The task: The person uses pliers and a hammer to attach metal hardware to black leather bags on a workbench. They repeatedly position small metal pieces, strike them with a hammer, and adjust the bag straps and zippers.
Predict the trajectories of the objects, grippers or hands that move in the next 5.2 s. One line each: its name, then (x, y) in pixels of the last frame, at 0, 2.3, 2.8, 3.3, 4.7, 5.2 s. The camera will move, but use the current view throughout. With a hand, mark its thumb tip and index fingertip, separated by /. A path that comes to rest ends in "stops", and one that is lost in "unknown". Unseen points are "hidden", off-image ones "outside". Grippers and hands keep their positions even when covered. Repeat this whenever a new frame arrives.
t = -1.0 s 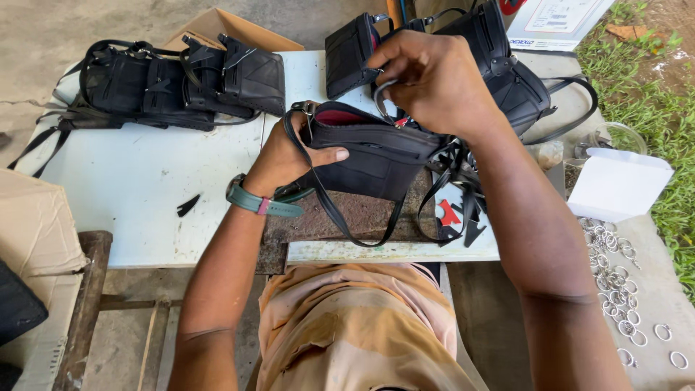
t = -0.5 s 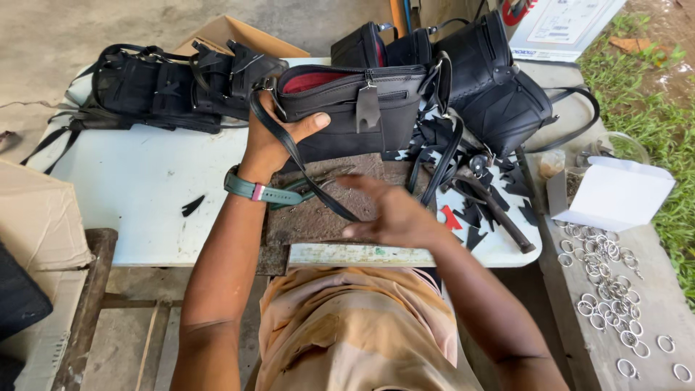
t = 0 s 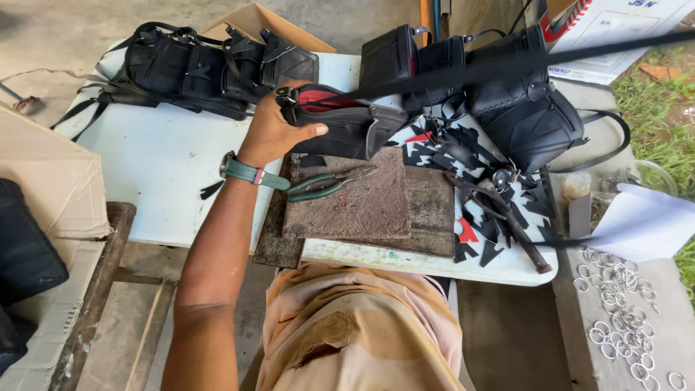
black leather bag with red lining and zipper tab: (345, 123) (328, 72) (334, 77) stops
black leather bag with red lining and strap: (389, 61) (387, 57) (417, 54) (469, 48) outside outside
left hand: (325, 131)/(316, 94) (323, 89)/(318, 95) (309, 99)/(307, 99) (357, 69)/(360, 44) unknown
right hand: (547, 149)/(571, 112) (401, 48)/(413, 33) unknown

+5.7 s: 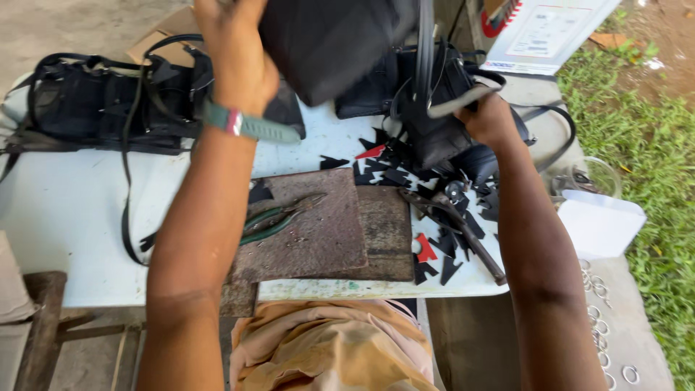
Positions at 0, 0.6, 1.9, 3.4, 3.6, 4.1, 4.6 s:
black patchwork leather bag with red lining: hidden (348, 154) (359, 227) (331, 216) stops
right hand: (456, 110)/(471, 91) (404, 229)/(424, 152) (362, 192)/(368, 179) (348, 179)/(339, 170) (355, 174)/(345, 163) (341, 171)/(337, 164) (344, 162)/(347, 154)

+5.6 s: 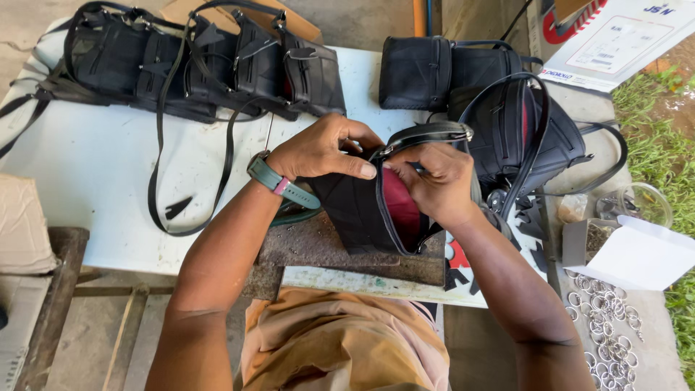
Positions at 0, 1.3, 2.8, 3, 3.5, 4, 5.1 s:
black patchwork leather bag with red lining: (371, 206) (368, 193) (388, 142) stops
green-handled pliers: (295, 214) (295, 214) (295, 214) (295, 214) (306, 225) (289, 206) (305, 196)
left hand: (370, 173)/(381, 152) (359, 147)/(366, 138) (372, 113)/(354, 96) (366, 119)/(344, 101) (308, 233)/(315, 204) (287, 206)/(289, 195) (301, 213)/(302, 193)
right hand: (387, 163)/(396, 158) (411, 183)/(411, 179) (534, 97)/(551, 79) (512, 117)/(533, 86) (390, 215)/(390, 206) (356, 201)/(338, 186) (427, 224)/(411, 205)

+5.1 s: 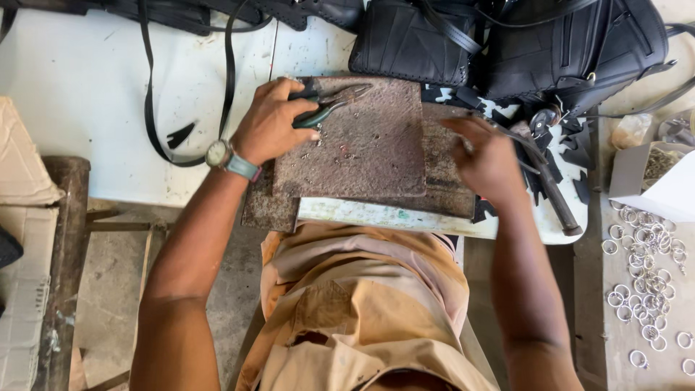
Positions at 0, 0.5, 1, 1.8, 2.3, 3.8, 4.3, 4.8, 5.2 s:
green-handled pliers: (324, 105) (298, 105) (317, 107) stops
steel pliers: (519, 147) (507, 138) (497, 134) (533, 152) (506, 180) hidden (530, 177) stops
thin metal hole punch: hidden hidden hidden hidden hidden hidden hidden (483, 159) (484, 145)
left hand: (317, 135)/(317, 113) (350, 108)/(347, 119) (349, 108)/(348, 112) (352, 133)/(351, 135) (362, 132)/(356, 129) (489, 118)/(499, 116) (486, 120)/(497, 116) (443, 125)/(449, 123) (384, 137)/(399, 144)
right hand: (462, 144)/(444, 121) (516, 173)/(531, 135) (517, 142)/(515, 133) (518, 185)/(518, 181) (496, 193)/(509, 200) (482, 155)/(485, 137) (479, 230)/(484, 208) (494, 176)/(496, 165) (485, 139)/(493, 138)

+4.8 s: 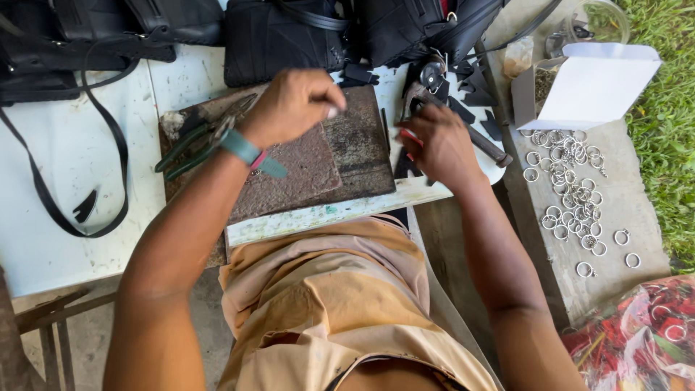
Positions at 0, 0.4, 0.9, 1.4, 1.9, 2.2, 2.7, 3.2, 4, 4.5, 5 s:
metal hammer: (469, 134) (469, 134) (469, 134) (469, 134) (433, 118) (436, 114) (435, 88) (387, 107) (294, 127) (402, 141) (408, 138)
thin metal hole punch: (386, 130) (381, 117) (375, 100) (240, 140) (298, 144) (300, 148) (301, 148) (306, 145) (309, 149) (302, 135) (147, 158)
black arrow-shaped leather tab: hidden (300, 152) (296, 161) (292, 170) (299, 143) (302, 145) (298, 143) hidden hidden (296, 152) (296, 152)
left hand: (333, 112)/(338, 108) (284, 141)/(301, 142) (355, 119)/(348, 105) (253, 143)/(253, 142) (308, 157)/(302, 152) (310, 164)/(306, 158) (310, 162)/(307, 156) (316, 164)/(313, 159) (317, 166)/(314, 161) (312, 141)/(296, 145) (163, 175)/(148, 181)
right hand: (400, 144)/(400, 132) (391, 107)/(399, 104) (374, 71)/(383, 69) (286, 179)/(288, 159) (435, 131)/(449, 102) (443, 126)/(452, 102) (455, 107)/(463, 101) (416, 111)/(437, 103) (371, 124)/(365, 98) (439, 136)/(443, 114) (445, 135)/(451, 112)

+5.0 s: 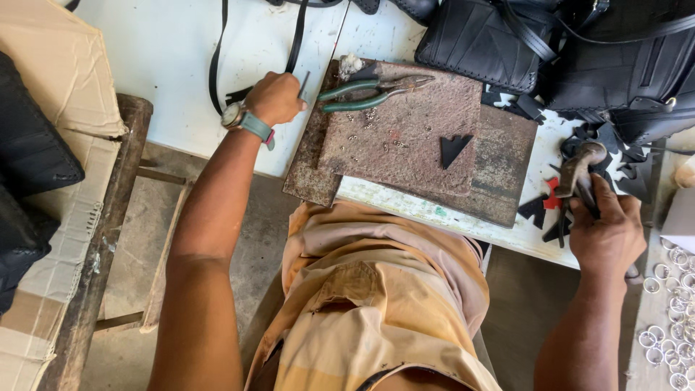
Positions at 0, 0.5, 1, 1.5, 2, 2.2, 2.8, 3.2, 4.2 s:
metal hammer: (586, 190) (556, 188) (563, 176) (621, 169) (600, 159) stops
steel pliers: (600, 183) (600, 183) (600, 183) (600, 183) (602, 180) (599, 184) (637, 179) (582, 167) (607, 141)
thin metal hole punch: (303, 87) (310, 103) (312, 103) (315, 103) stops
left hand: (306, 108)/(290, 106) (304, 111)/(289, 103) (342, 69)/(340, 65) (340, 82)/(336, 73) (390, 134)/(389, 127) (410, 126)/(409, 125) (399, 115)/(400, 118) (457, 119)/(457, 122) (504, 126)/(499, 122)
right hand: (575, 205)/(598, 187) (548, 199)/(560, 177) (541, 201)/(553, 174) (543, 197)/(562, 177) (559, 210)/(588, 196) (565, 211)/(588, 200) (591, 202)/(582, 209) (507, 192)/(516, 206) (496, 170)/(518, 174)

